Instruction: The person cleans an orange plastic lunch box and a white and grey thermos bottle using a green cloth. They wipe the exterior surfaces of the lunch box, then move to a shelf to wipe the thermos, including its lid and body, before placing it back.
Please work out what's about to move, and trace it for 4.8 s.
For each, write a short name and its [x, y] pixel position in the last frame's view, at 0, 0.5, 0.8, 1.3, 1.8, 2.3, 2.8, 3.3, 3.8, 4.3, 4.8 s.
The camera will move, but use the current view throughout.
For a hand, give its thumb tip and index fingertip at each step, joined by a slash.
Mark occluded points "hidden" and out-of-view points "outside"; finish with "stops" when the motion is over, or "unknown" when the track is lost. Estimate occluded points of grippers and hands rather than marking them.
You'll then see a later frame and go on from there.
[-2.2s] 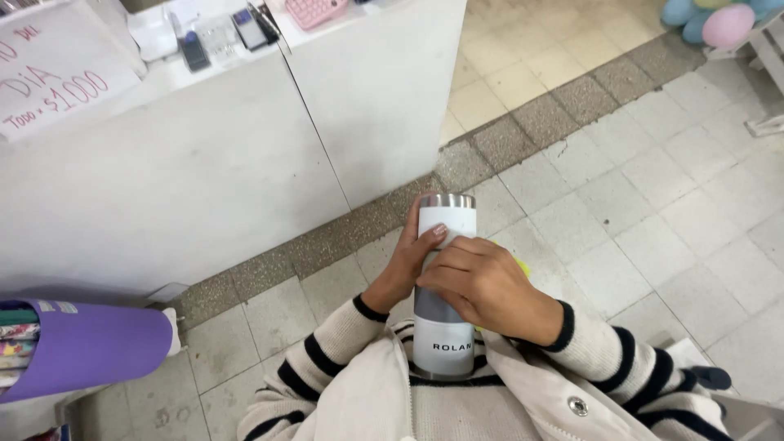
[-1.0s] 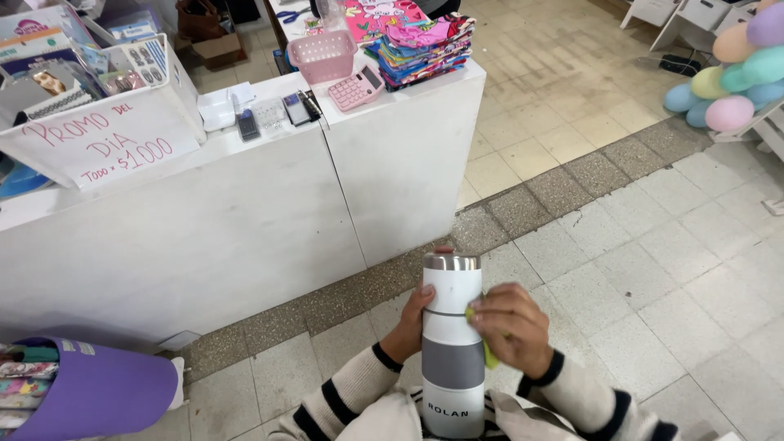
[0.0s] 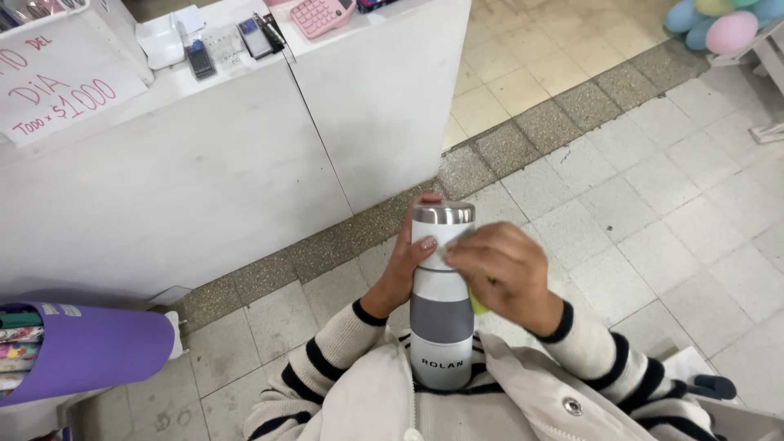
white and grey thermos body: [442, 331] [445, 327] [445, 327] [446, 327] [433, 261] [436, 242] [451, 298] [438, 266] [422, 231] [409, 266] [436, 297]
white steel-topped thermos lid: [442, 236] [446, 234] [445, 234] [447, 236] [413, 173] [407, 148] [432, 185] [393, 163] [394, 131] [417, 165] [435, 220]
green cloth: [475, 294] [484, 274] [483, 273] [486, 281] [510, 287] [494, 282] [495, 304] [488, 295] [495, 261] [498, 259] [470, 261]
left hand: [434, 241]/[437, 195] [440, 236]/[439, 196] [437, 236]/[439, 197] [441, 240]/[439, 200] [404, 175]/[400, 156] [393, 153]/[395, 136] [394, 189]/[427, 146] [362, 177]/[370, 121] [392, 209]/[432, 183] [371, 221]/[445, 218] [444, 288]/[428, 242]
right hand: [455, 257]/[451, 251] [460, 254]/[455, 246] [463, 254]/[457, 249] [464, 251]/[459, 244] [485, 274]/[485, 262] [491, 254]/[482, 242] [477, 244]/[446, 239] [471, 322]/[455, 234] [474, 273]/[489, 224] [498, 267]/[498, 219] [450, 266]/[474, 235]

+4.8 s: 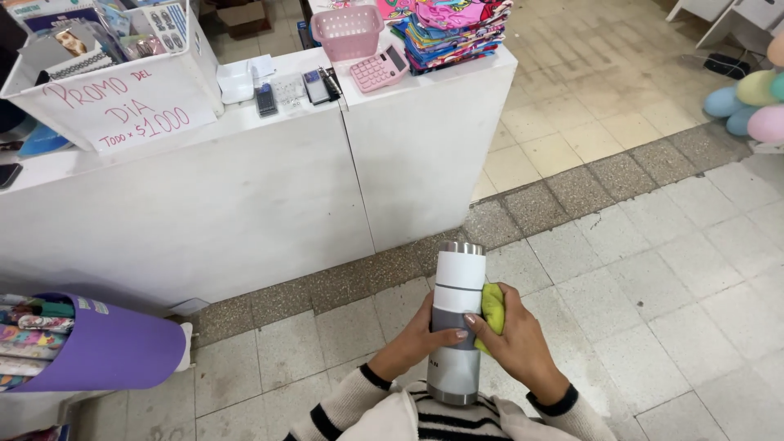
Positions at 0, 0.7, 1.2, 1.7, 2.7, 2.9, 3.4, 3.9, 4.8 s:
white and grey thermos body: [454, 343] [456, 351] [400, 343] [412, 356] [491, 397] [477, 385] [466, 387] [457, 383] [415, 340]
white steel-topped thermos lid: [461, 266] [448, 270] [372, 271] [389, 272] [452, 307] [440, 297] [429, 297] [421, 293] [363, 262]
green cloth: [491, 311] [489, 332] [437, 303] [458, 304] [501, 319] [506, 334] [504, 293] [472, 304] [501, 348]
left hand: [464, 334]/[451, 287] [442, 291]/[463, 292] [355, 290]/[385, 284] [366, 293]/[400, 288] [449, 334]/[463, 314] [430, 321]/[455, 307] [396, 320]/[436, 301] [392, 329]/[425, 302] [329, 301]/[393, 267]
right hand: [472, 313]/[498, 285] [476, 314]/[466, 294] [423, 296]/[422, 279] [453, 279]/[442, 272] [480, 321]/[474, 312] [485, 331]/[478, 319] [502, 279]/[494, 259] [462, 322]/[449, 291] [501, 321]/[509, 321]

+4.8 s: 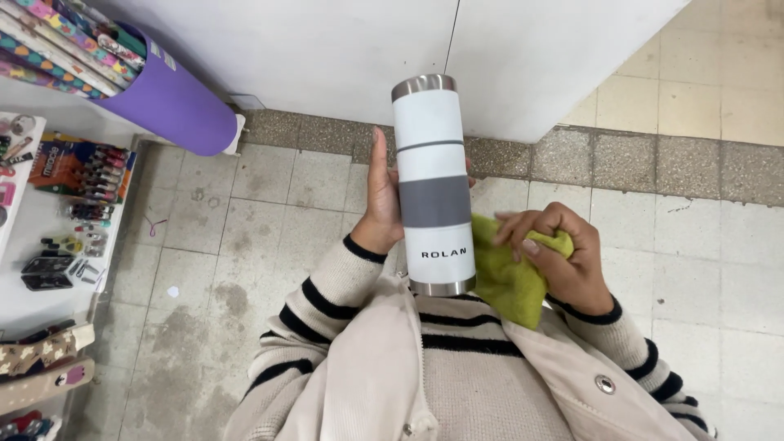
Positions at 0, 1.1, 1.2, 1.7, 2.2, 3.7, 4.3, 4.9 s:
white and grey thermos body: [436, 217] [485, 283] [486, 285] [474, 286] [449, 226] [451, 229] [503, 216] [501, 211]
white steel-topped thermos lid: [428, 111] [525, 215] [529, 216] [510, 229] [531, 208] [529, 233] [690, 238] [676, 228]
green cloth: [514, 267] [568, 202] [572, 202] [582, 209] [586, 249] [598, 264] [769, 289] [717, 284]
left hand: [374, 133]/[455, 135] [520, 280]/[501, 206] [518, 284]/[512, 206] [477, 276]/[526, 208] [510, 245]/[505, 176] [495, 270]/[511, 199] [501, 258]/[527, 183] [500, 227]/[509, 146]
right hand: [532, 244]/[541, 248] [514, 231]/[560, 143] [522, 231]/[566, 142] [575, 271]/[558, 178] [530, 229]/[566, 167] [541, 266]/[553, 187] [673, 300]/[725, 225] [649, 285]/[730, 215]

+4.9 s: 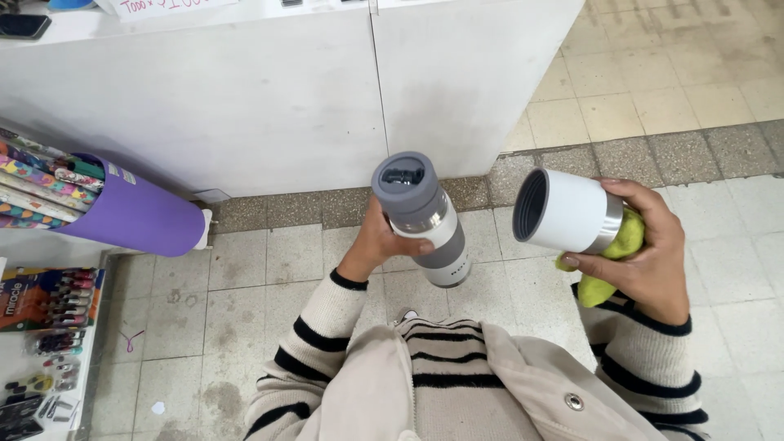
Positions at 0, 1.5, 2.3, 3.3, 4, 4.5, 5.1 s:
white and grey thermos body: [431, 235] [433, 286] [438, 301] [439, 273] [431, 305] [424, 317] [430, 281]
white steel-topped thermos lid: [567, 212] [489, 245] [462, 207] [469, 203] [467, 249] [452, 254] [435, 214]
green cloth: [611, 249] [556, 253] [512, 246] [509, 252] [516, 281] [503, 288] [480, 249]
left hand: [433, 249]/[423, 180] [459, 277]/[492, 249] [417, 258]/[488, 252] [463, 266]/[470, 205] [438, 305]/[482, 247] [430, 310]/[467, 236] [454, 262]/[436, 215]
right hand: [566, 265]/[598, 191] [516, 278]/[486, 218] [487, 243]/[454, 171] [471, 244]/[457, 175] [491, 292]/[448, 213] [475, 294]/[446, 193] [434, 231]/[426, 181]

